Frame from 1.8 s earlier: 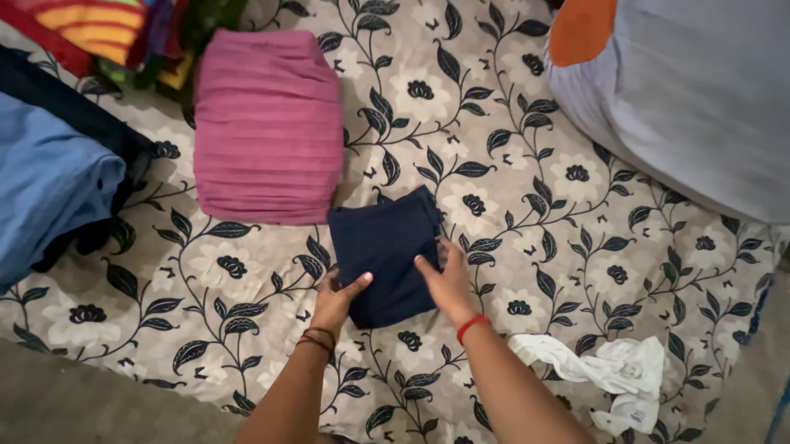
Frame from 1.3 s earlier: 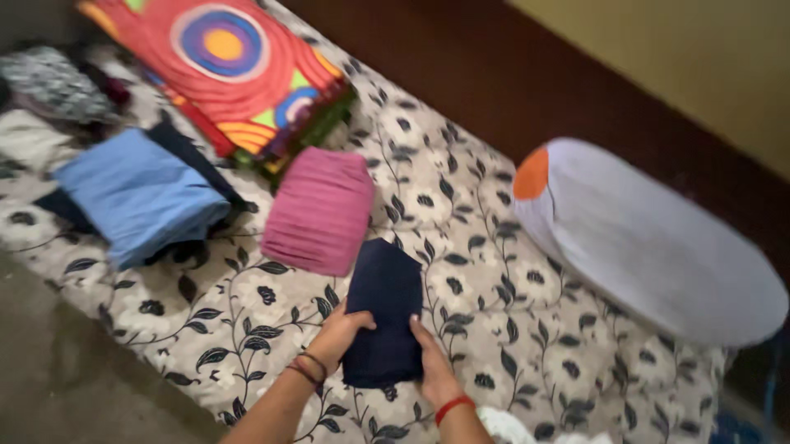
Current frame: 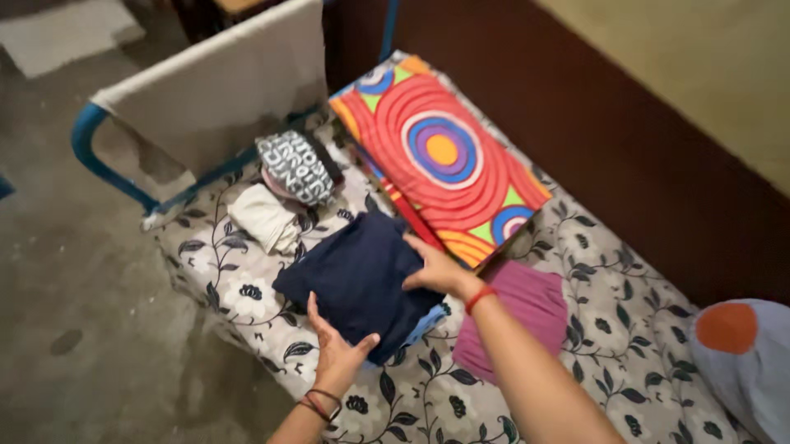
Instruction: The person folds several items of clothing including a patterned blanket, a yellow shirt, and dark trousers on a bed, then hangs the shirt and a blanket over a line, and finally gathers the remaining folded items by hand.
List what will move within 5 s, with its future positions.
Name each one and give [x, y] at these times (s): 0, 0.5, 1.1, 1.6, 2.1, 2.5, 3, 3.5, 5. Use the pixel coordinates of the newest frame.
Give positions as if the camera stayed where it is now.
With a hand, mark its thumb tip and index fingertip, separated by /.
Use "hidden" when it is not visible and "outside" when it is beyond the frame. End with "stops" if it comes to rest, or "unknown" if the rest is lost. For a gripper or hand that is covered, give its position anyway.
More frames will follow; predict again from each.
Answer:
folded navy garment: [360, 284] [361, 283] [363, 268] stops
left hand: [379, 339]/[314, 295] [368, 308]/[349, 284] [518, 251]/[526, 235] [530, 219]/[535, 212] [528, 232]/[532, 228] [553, 264]/[558, 258] [567, 296]/[572, 291] outside outside
right hand: [406, 291]/[403, 244] [394, 313]/[403, 279] [581, 272]/[629, 224] [601, 270]/[610, 225] [636, 310]/[705, 288] [679, 339]/[630, 321] [607, 346]/[583, 363] outside outside

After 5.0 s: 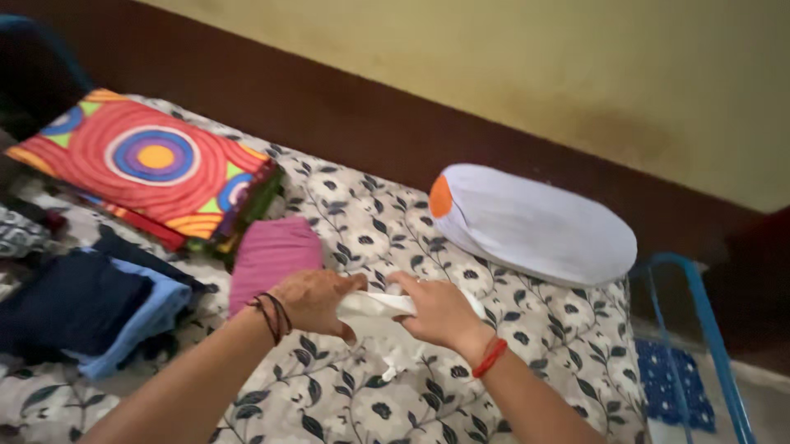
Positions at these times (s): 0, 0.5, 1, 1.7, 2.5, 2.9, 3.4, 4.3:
white cloth: [385, 323] [282, 316] [251, 264] [353, 297] [374, 300] [379, 293] [374, 296] [380, 288]
left hand: [347, 338]/[357, 291] [180, 283]/[184, 254] [51, 204]/[138, 174] [227, 232]/[232, 240] [294, 205]/[300, 214] [314, 217]/[318, 223] [319, 230]/[307, 212] [318, 207]/[309, 190]
right hand: [403, 317]/[395, 288] [399, 304]/[387, 281] [442, 253]/[386, 239] [455, 266]/[433, 266] [492, 311]/[476, 297] [468, 308]/[447, 292] [429, 308]/[444, 287] [451, 331]/[458, 308]

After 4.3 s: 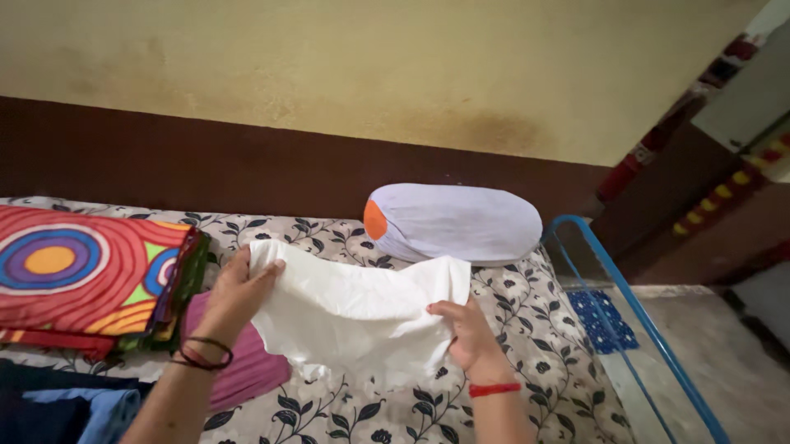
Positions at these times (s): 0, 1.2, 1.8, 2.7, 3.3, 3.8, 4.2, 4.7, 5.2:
white cloth: [355, 314] outside hidden hidden hidden hidden hidden hidden hidden
left hand: [279, 259]/[262, 246] outside unknown
right hand: [429, 330]/[429, 307] [2, 363]/outside unknown

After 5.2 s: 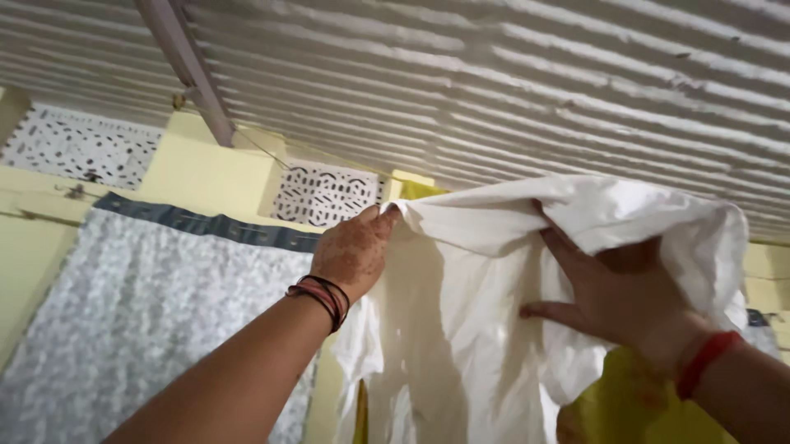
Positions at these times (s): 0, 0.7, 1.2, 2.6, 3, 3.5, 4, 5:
white cloth: [494, 296] [363, 232] [360, 206] hidden hidden hidden hidden hidden
left hand: [377, 237]/[394, 218] [318, 197]/[309, 168] [317, 151]/[306, 125] outside outside outside outside unknown
right hand: [529, 307]/[536, 208] [372, 200]/[400, 158] [361, 168]/[387, 140] outside outside outside outside unknown

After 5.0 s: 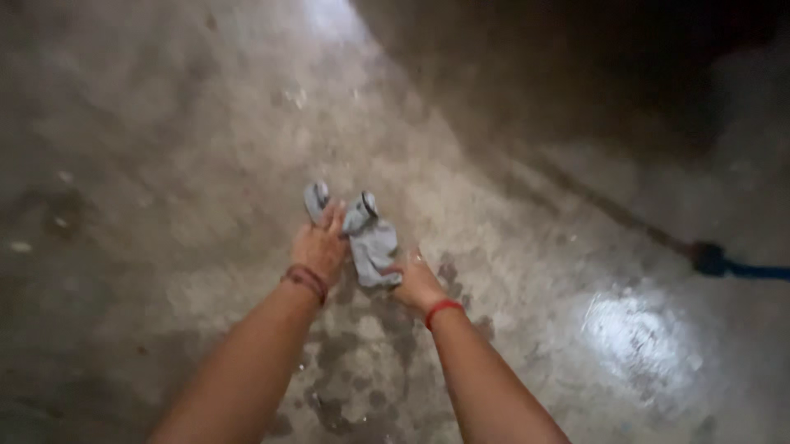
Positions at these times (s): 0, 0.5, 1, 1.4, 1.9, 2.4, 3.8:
pair of grey socks: [363, 239] [388, 273] hidden hidden hidden hidden hidden
left hand: [339, 255]/[336, 245] [360, 236]/[348, 215] unknown
right hand: [392, 295]/[384, 272] [407, 270]/[420, 261] unknown

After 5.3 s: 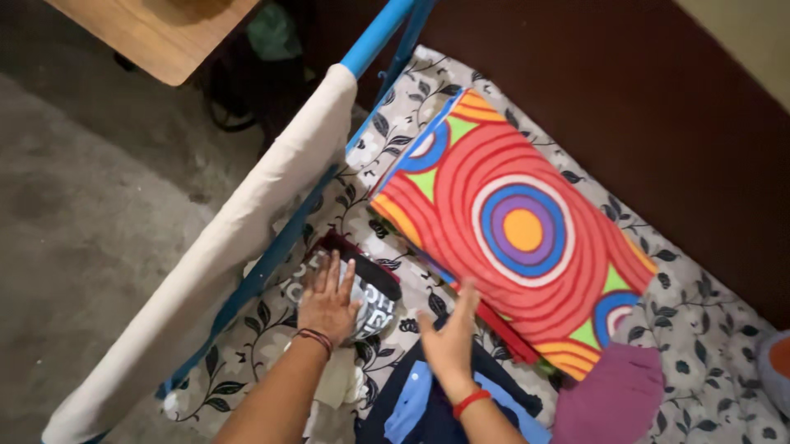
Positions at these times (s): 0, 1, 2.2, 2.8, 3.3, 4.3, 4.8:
folded cream garment: [336, 380] [336, 380] [331, 373] outside [382, 442] outside outside
left hand: [361, 304]/[349, 261] [398, 389]/[381, 349] [329, 374]/[326, 357] [435, 435]/[400, 372] [371, 356]/[361, 343] outside/[537, 439] outside
right hand: [417, 316]/[456, 281] [531, 373]/[554, 348] [394, 399]/[388, 381] outside/[434, 433] outside/[397, 430] outside outside

